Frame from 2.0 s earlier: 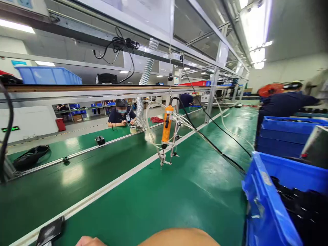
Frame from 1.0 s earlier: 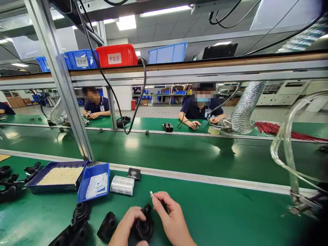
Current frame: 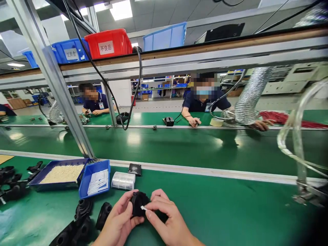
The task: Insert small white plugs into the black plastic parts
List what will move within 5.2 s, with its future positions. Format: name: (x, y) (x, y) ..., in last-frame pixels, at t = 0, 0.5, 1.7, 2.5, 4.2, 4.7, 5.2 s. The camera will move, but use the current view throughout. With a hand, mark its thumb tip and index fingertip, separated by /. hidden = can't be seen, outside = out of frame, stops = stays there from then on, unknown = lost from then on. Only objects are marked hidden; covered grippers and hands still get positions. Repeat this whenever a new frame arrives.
black plastic housing: (139, 204) (138, 206) (140, 211) (135, 166) hidden hidden hidden
left hand: (132, 203)/(137, 192) (133, 203)/(138, 197) (140, 221)/(139, 207) (130, 169)/(136, 162) (35, 174)/(31, 174) (73, 165)/(69, 162) (71, 163)/(68, 163)
right hand: (147, 209)/(143, 214) (146, 207)/(143, 212) (147, 214)/(150, 225) (146, 205)/(143, 192) unknown

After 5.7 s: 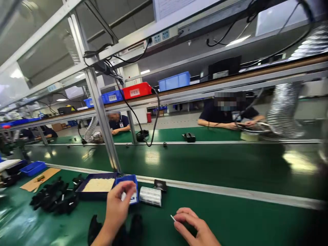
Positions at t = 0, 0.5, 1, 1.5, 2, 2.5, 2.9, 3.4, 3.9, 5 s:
black plastic housing: (136, 228) (136, 228) (136, 228) (136, 228) (136, 228) (136, 228) (136, 228) (140, 227) (164, 240) (168, 230)
thin white pin: (173, 218) (181, 224) (176, 226) (176, 229) (176, 228) (176, 229) (175, 231) (178, 223) (182, 218) (176, 235)
small cream plug: hidden (172, 225) (171, 223) (172, 226) (171, 226) (171, 226) (172, 227) (176, 219) (180, 214) (172, 233)
left hand: (135, 188)/(135, 187) (170, 218)/(169, 218) (170, 219)/(169, 217) (170, 221)/(168, 217) (170, 225)/(166, 216) (172, 227)/(167, 217) (174, 228)/(170, 219) (132, 236)/(149, 220) outside/(170, 217) outside/(168, 219)
right hand: (173, 219)/(172, 222) (181, 222)/(175, 216) (180, 227)/(182, 232) (178, 227)/(185, 241) (180, 226)/(188, 242) (180, 230)/(189, 244) (180, 232)/(184, 244) (181, 222)/(183, 236) (183, 219)/(186, 233) (180, 236)/(176, 239)

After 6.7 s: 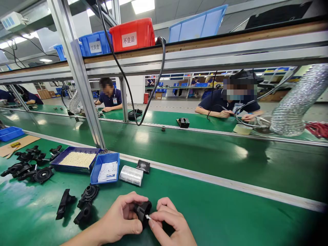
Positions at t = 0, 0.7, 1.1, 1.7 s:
black plastic housing: (143, 213) (144, 221) (145, 222) (144, 184)
thin white pin: (149, 218) (149, 226) (150, 212) (151, 194)
left hand: (143, 233)/(145, 200) outside/(146, 212) outside/(144, 213) (141, 184)/(144, 178)
right hand: (152, 217)/(150, 227) (152, 224)/(162, 239) (154, 226)/(161, 241) (152, 211)/(152, 192)

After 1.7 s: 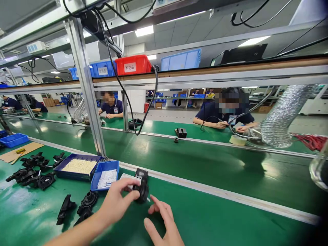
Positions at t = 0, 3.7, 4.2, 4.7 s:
left hand: (139, 190)/(142, 184) (92, 155)/(92, 155) (88, 153)/(92, 148) (144, 206)/(143, 196)

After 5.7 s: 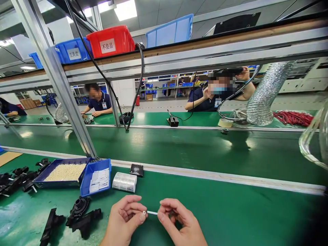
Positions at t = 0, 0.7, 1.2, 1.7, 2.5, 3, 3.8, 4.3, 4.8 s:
black plastic housing: (87, 223) (87, 223) (87, 223) (134, 224) (144, 227) (145, 229) (144, 226) (146, 232) (146, 218)
thin white pin: (153, 213) (150, 217) (153, 212) (156, 208) (153, 226) (151, 226) (150, 227) (151, 232) hidden
small cream plug: (145, 213) (145, 215) (149, 210) (154, 204) (150, 223) (148, 223) (147, 226) (149, 230) hidden
left hand: (146, 215)/(141, 200) (146, 216)/(143, 202) (134, 217)/(142, 203) (129, 231)/(136, 232) (144, 242)/(141, 205) (146, 245)/(143, 214) outside/(145, 217) (145, 245)/(148, 224) (148, 238)/(146, 202)
right hand: (159, 211)/(158, 207) (156, 217)/(154, 212) unknown

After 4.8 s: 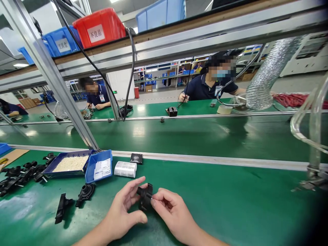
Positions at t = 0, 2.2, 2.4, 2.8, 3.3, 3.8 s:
left hand: (147, 212)/(145, 184) (85, 157)/(82, 157) (86, 158)/(83, 158) (85, 156)/(83, 156) (87, 152)/(86, 152) (106, 165)/(106, 158)

